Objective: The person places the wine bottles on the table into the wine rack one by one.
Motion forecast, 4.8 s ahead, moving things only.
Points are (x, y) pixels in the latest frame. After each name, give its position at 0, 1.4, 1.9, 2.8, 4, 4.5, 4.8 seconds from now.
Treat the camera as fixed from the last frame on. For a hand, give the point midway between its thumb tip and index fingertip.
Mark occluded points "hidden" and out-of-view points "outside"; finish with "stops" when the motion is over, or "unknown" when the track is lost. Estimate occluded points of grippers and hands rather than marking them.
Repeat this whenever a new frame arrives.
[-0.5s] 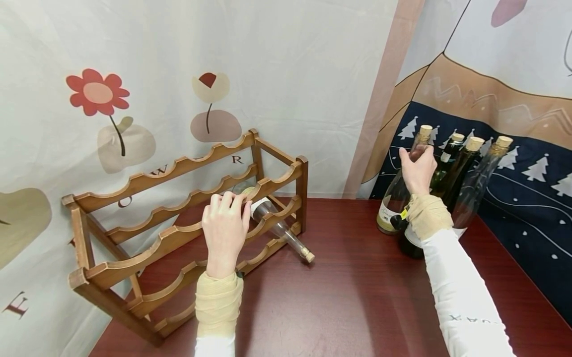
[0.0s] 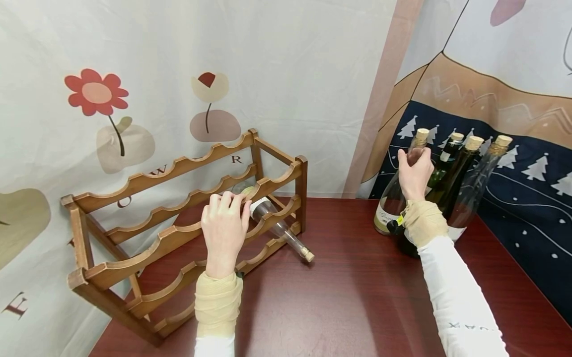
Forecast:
clear corked wine bottle with white and green label: (397, 188) (400, 194) (403, 206) (398, 224) (393, 231) stops
left hand: (237, 199) (238, 199) (242, 195) (325, 233) (347, 244) (343, 242) (342, 244)
right hand: (399, 151) (417, 154) (430, 167) (434, 193) (432, 204) stops

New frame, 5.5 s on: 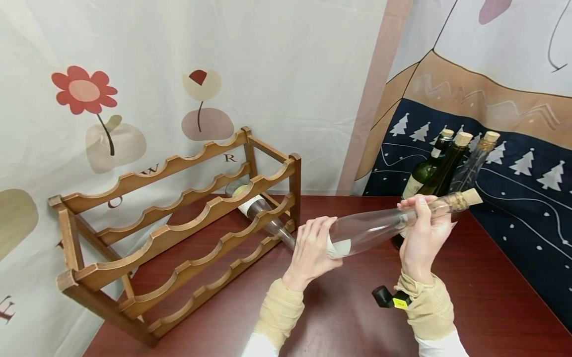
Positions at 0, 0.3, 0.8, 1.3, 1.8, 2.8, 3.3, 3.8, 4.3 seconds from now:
clear corked wine bottle with white and green label: (378, 228) (372, 226) (364, 226) (358, 225) (356, 228) (356, 235) (357, 238) (357, 240) (355, 243)
left hand: (331, 241) (326, 239) (318, 237) (314, 237) (313, 239) stops
right hand: (414, 198) (406, 199) (392, 211) (390, 228) (389, 223) (378, 227) (384, 234) (386, 242) (384, 246)

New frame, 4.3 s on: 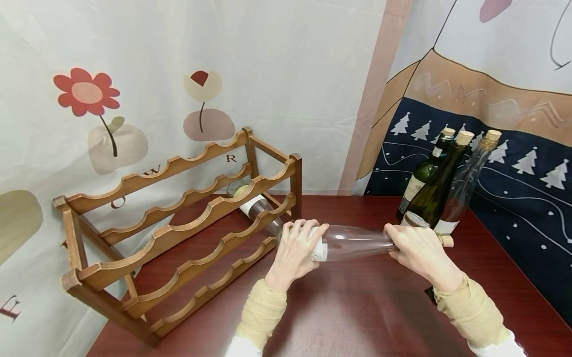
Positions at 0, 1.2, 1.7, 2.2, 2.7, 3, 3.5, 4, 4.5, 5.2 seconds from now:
clear corked wine bottle with white and green label: (357, 243) (342, 251) (330, 258) (320, 260) (313, 262) (309, 262) (301, 261) (294, 261) (287, 258) (276, 259)
left hand: (315, 243) (277, 209) (239, 197) (229, 198) stops
right hand: (386, 246) (371, 258) (362, 264) (353, 269) (345, 273) (339, 273) (330, 271) (323, 274) (317, 275) (303, 276)

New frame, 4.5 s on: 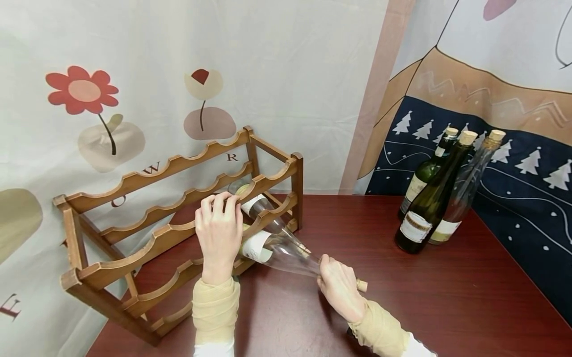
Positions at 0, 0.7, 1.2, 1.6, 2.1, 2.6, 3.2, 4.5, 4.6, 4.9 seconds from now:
clear corked wine bottle with white and green label: (288, 258) (277, 259) (269, 257) (265, 254) (259, 251) (254, 248) (250, 245) (246, 238) stops
right hand: (318, 275) (304, 276) (295, 278) (288, 280) (279, 277) (272, 272) (267, 270) (259, 264) (258, 263) (255, 259)

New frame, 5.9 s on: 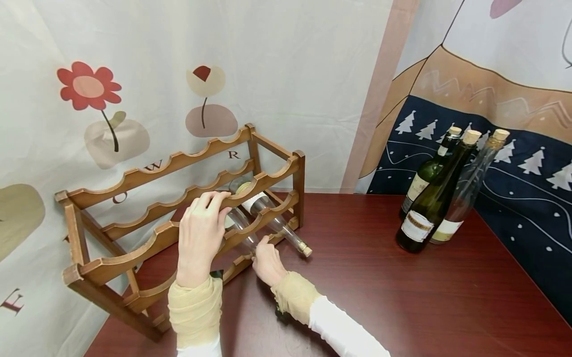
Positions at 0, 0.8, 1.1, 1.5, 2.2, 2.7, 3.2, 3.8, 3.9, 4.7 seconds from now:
right hand: (250, 251) (247, 251) (251, 256) (259, 263) (258, 265) (259, 266) (260, 268) (261, 271) stops

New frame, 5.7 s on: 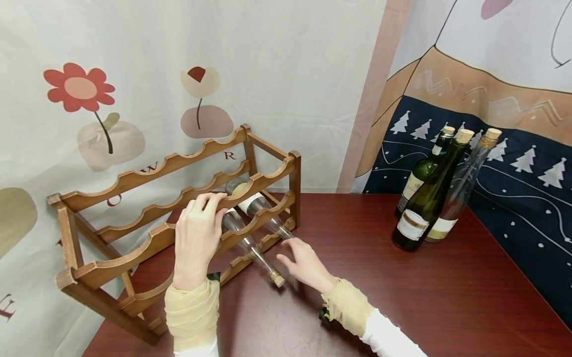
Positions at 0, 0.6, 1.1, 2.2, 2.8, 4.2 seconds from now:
clear corked wine bottle with white and green label: (461, 185) (461, 185) (461, 185) (461, 185) (454, 191) (485, 210)
right hand: (272, 251) (335, 210) (396, 190) (476, 149) (467, 153) (526, 152)

